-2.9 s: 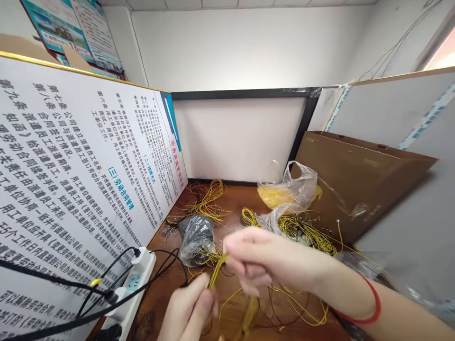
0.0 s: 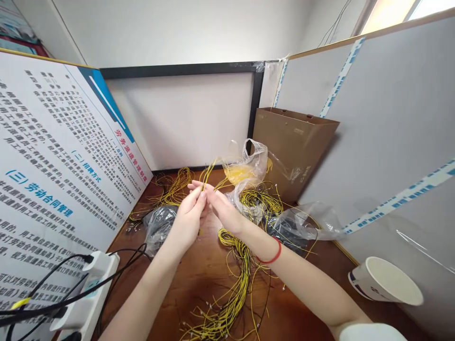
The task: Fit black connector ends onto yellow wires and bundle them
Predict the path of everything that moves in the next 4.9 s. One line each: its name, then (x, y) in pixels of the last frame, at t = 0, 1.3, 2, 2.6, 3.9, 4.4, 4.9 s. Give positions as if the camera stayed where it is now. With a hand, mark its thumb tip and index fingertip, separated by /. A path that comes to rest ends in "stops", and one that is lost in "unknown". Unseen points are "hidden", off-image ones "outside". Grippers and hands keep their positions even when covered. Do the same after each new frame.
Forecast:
large knotted bundle of yellow and black wires: (233, 284) (233, 284) (227, 273) (216, 258) (216, 258) (221, 240) (218, 243)
left hand: (211, 188)/(206, 199) (207, 198)/(203, 193) (226, 279)/(221, 277) (207, 252)/(205, 258) (205, 242)/(203, 251) (233, 243)/(227, 241) (224, 238)/(218, 252)
right hand: (203, 189)/(188, 188) (209, 169)/(212, 167) (237, 262)/(233, 261) (238, 248)/(232, 251) (254, 241)/(251, 244) (257, 244)/(252, 247) (257, 242)/(250, 242)

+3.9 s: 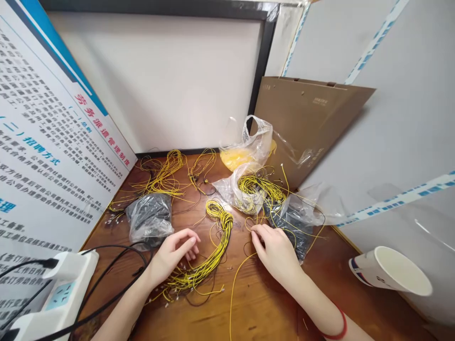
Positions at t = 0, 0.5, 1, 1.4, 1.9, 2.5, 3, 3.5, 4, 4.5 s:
large knotted bundle of yellow and black wires: (213, 254) (218, 232) (216, 238) (220, 233) (235, 226) (243, 240) (243, 211) (200, 216) (197, 267) (182, 262)
left hand: (200, 237)/(198, 245) (231, 235)/(224, 232) (224, 233)/(216, 249) (217, 233)/(214, 253) (213, 258)/(210, 251) (255, 270)/(243, 265) (226, 233)/(228, 237) (204, 203)/(203, 204) (206, 239)/(208, 238) (186, 242)/(174, 224)
right hand: (255, 232)/(251, 235) (258, 235)/(252, 238) (259, 234)/(251, 234) (248, 242)/(237, 224) (271, 212)/(266, 207) (263, 224)/(266, 215) (275, 200)/(280, 190) (252, 199)/(246, 185) (250, 246)/(244, 252) (257, 249)/(252, 250)

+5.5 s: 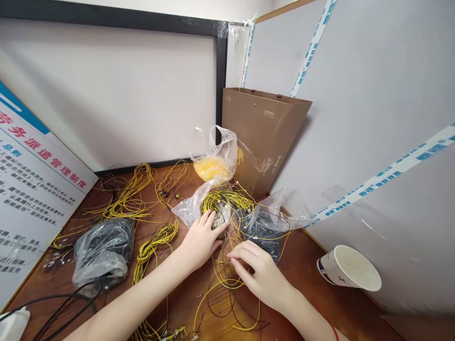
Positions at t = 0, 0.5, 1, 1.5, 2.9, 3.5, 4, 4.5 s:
clear plastic bag of black connectors: (267, 227) (268, 227) (273, 235) stops
thin bunch of yellow wires with black connector ends: hidden hidden hidden hidden (239, 210) (249, 176) (332, 164) (262, 175)
left hand: (218, 239)/(227, 223) (208, 249)/(219, 230) (211, 250)/(219, 230) (210, 247)/(219, 230) (140, 304)/(153, 293) (218, 225)/(218, 203) (227, 191)/(228, 200) (226, 150)/(269, 169)
right hand: (235, 257)/(227, 262) (267, 221)/(263, 222) (242, 193)/(239, 194) (256, 214)/(252, 212) (244, 211)/(244, 213) (275, 144)/(290, 148) unknown

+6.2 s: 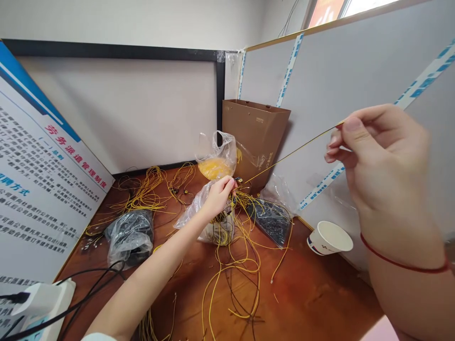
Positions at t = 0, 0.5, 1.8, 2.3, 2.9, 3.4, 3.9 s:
thin bunch of yellow wires with black connector ends: (284, 158) (243, 211) (259, 208) (211, 187) (210, 176) stops
left hand: (234, 180)/(235, 190) (216, 183)/(220, 189) (204, 171)/(204, 171) (197, 152)/(204, 157) (196, 148)/(203, 158) (205, 163)/(210, 170) (213, 165)/(217, 174)
right hand: (340, 117)/(339, 133) (271, 201)/(277, 210) unknown

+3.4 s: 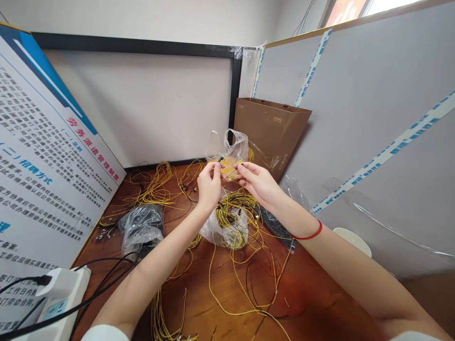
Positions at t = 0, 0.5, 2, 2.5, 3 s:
thin bunch of yellow wires with black connector ends: (227, 174) (229, 175) (164, 167) (139, 185) (182, 170)
left hand: (220, 161)/(225, 169) (230, 164)/(232, 174) unknown
right hand: (234, 168)/(234, 170) (226, 166)/(233, 169) (247, 198)/(240, 196) (252, 203)/(247, 202) (184, 217)/(176, 189)

